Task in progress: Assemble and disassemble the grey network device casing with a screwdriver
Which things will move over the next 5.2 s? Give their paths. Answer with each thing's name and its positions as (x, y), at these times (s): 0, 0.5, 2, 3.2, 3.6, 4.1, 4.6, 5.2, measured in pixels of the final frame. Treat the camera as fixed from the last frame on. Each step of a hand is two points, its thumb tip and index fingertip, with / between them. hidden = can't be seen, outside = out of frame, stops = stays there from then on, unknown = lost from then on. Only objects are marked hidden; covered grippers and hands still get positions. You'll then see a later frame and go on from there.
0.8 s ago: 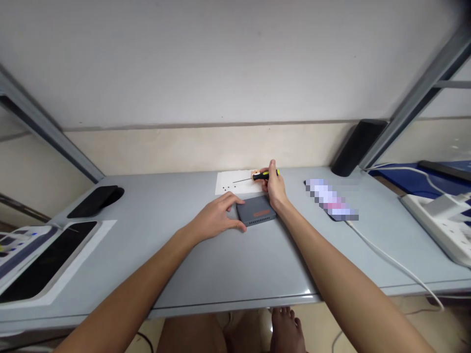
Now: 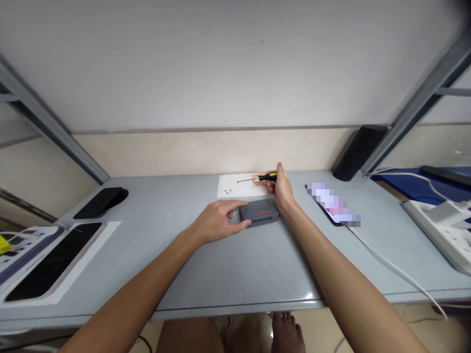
grey network device: (259, 212) (251, 209) (252, 210) (247, 208) stops
black and yellow screwdriver: (264, 177) (279, 177) (268, 181) (257, 182) (281, 182) (278, 185) stops
left hand: (249, 222)/(247, 209) (235, 196)/(220, 212) (241, 204)/(239, 195) (239, 204)/(246, 203) (236, 202)/(244, 201) (244, 204)/(250, 199) stops
right hand: (279, 156)/(267, 176) (286, 160)/(283, 176) (274, 164)/(271, 178) (263, 163)/(257, 179) (289, 168)/(288, 176) (283, 172)/(284, 180) stops

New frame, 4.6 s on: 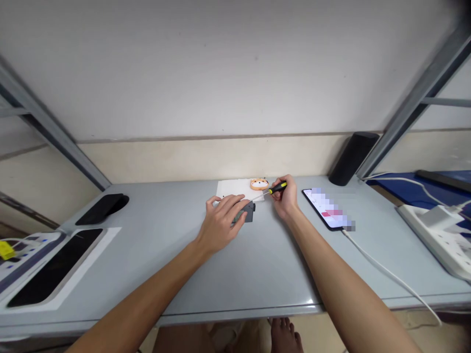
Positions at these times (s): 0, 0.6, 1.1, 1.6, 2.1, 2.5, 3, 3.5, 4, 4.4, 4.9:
black and yellow screwdriver: (273, 189) (273, 191) (273, 191) (274, 191) (273, 191) (274, 192) (276, 187) (251, 187) (246, 192) (258, 185) (268, 184)
left hand: (241, 210)/(250, 204) (241, 211)/(249, 205) (241, 210)/(248, 204) (242, 211)/(248, 204) (243, 211)/(249, 204) (243, 211)/(249, 205) (240, 212)/(250, 206) (209, 192)/(215, 189) (225, 212)/(230, 204) (236, 214)/(236, 210) (240, 208)/(236, 208)
right hand: (278, 179)/(278, 184) (277, 180)/(279, 185) (278, 181)/(280, 185) (278, 181)/(279, 185) (276, 180)/(278, 185) (277, 182)/(278, 185) (282, 177)/(283, 183) (255, 177)/(250, 186) (249, 181)/(245, 191) (264, 176)/(259, 182) (276, 177)/(270, 181)

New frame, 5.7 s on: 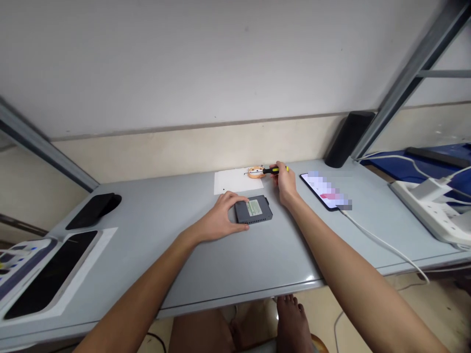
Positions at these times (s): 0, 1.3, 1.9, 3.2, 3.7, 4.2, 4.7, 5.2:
grey network device: (253, 210) (247, 198) (250, 196) (248, 199) (239, 200) (240, 200) (242, 200) (245, 201)
black and yellow screwdriver: (269, 171) (265, 176) (267, 175) (261, 175) (249, 180) (268, 171) (277, 176) (277, 176)
left hand: (250, 228)/(250, 204) (232, 184)/(234, 205) (233, 182)/(238, 202) (236, 202)/(235, 198) (223, 200)/(225, 198) (231, 194)/(237, 186) (238, 196)/(243, 186) (245, 201)/(252, 191)
right hand: (275, 163)/(270, 167) (272, 165)/(272, 170) (273, 166)/(273, 169) (268, 166)/(266, 170) (251, 172)/(249, 179) (278, 159)/(272, 167) (282, 164)/(283, 168) (282, 163)/(284, 167)

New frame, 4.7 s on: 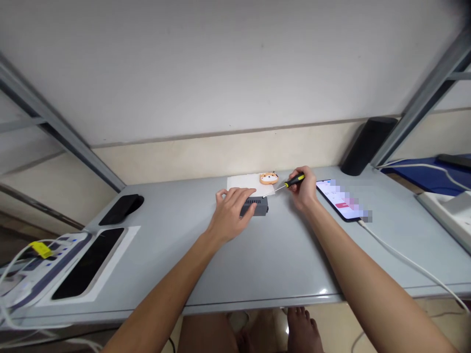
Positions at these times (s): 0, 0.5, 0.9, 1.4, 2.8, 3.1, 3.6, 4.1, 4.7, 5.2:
left hand: (250, 202)/(255, 192) (257, 207)/(264, 198) (257, 205)/(261, 197) (256, 205)/(262, 198) (252, 207)/(257, 197) (253, 205)/(257, 196) (256, 205)/(261, 199) (255, 206)/(261, 198) (253, 206)/(262, 198) (246, 210)/(254, 194)

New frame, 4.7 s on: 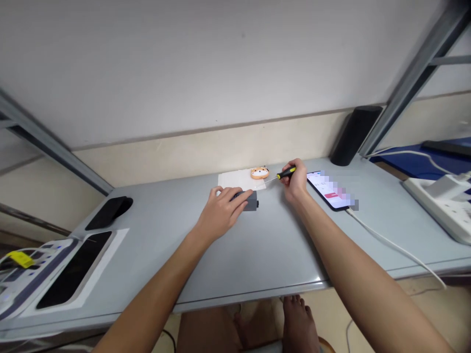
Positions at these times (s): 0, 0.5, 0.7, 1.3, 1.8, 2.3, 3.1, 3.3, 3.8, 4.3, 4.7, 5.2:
black and yellow screwdriver: (281, 175) (285, 173) (286, 172) (291, 169) (263, 185) (260, 190) (269, 183) (271, 181) (276, 178) (269, 175) (264, 176) (263, 177)
small black screw: hidden hidden hidden hidden (239, 215) (239, 215) (247, 210) (249, 207) (247, 207) (237, 196) stops
left hand: (243, 202)/(251, 192) (235, 205)/(243, 190) (224, 207)/(234, 192) (238, 197)/(236, 191) (231, 189)/(229, 189) (232, 194)/(232, 191) (246, 218)/(247, 195) (246, 218)/(247, 196) (246, 209)/(245, 198) (236, 191)/(233, 211) (225, 187)/(233, 186) (232, 205)/(235, 199)
right hand: (288, 164)/(289, 168) (293, 161)/(293, 167) (293, 161)/(294, 167) (299, 160)/(299, 166) (265, 167)/(263, 181) (261, 173)/(259, 186) (272, 165)/(271, 176) (276, 163)/(275, 173) (280, 160)/(279, 170) (276, 156)/(275, 168) (271, 153)/(268, 170) (269, 154)/(267, 170)

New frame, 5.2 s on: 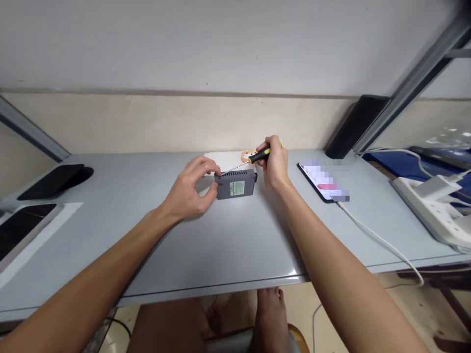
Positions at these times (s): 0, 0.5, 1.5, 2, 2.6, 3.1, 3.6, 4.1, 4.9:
black and yellow screwdriver: (255, 158) (254, 158) (259, 154) (262, 154) (261, 154) (262, 155) (279, 153) (276, 164) (245, 174)
left hand: (215, 184)/(220, 178) (216, 182)/(216, 180) (221, 181)/(225, 176) (221, 179)/(224, 177) (203, 168)/(211, 169) (222, 182)/(224, 177) (221, 175)/(221, 171) (223, 174)/(222, 175) (212, 168)/(220, 169)
right hand: (265, 132)/(261, 150) (263, 137)/(259, 150) (271, 143)/(265, 149) (275, 142)/(268, 148) (275, 142)/(267, 149) (276, 141)/(267, 150) (300, 128)/(287, 146) (281, 137)/(279, 158) (246, 148)/(247, 172)

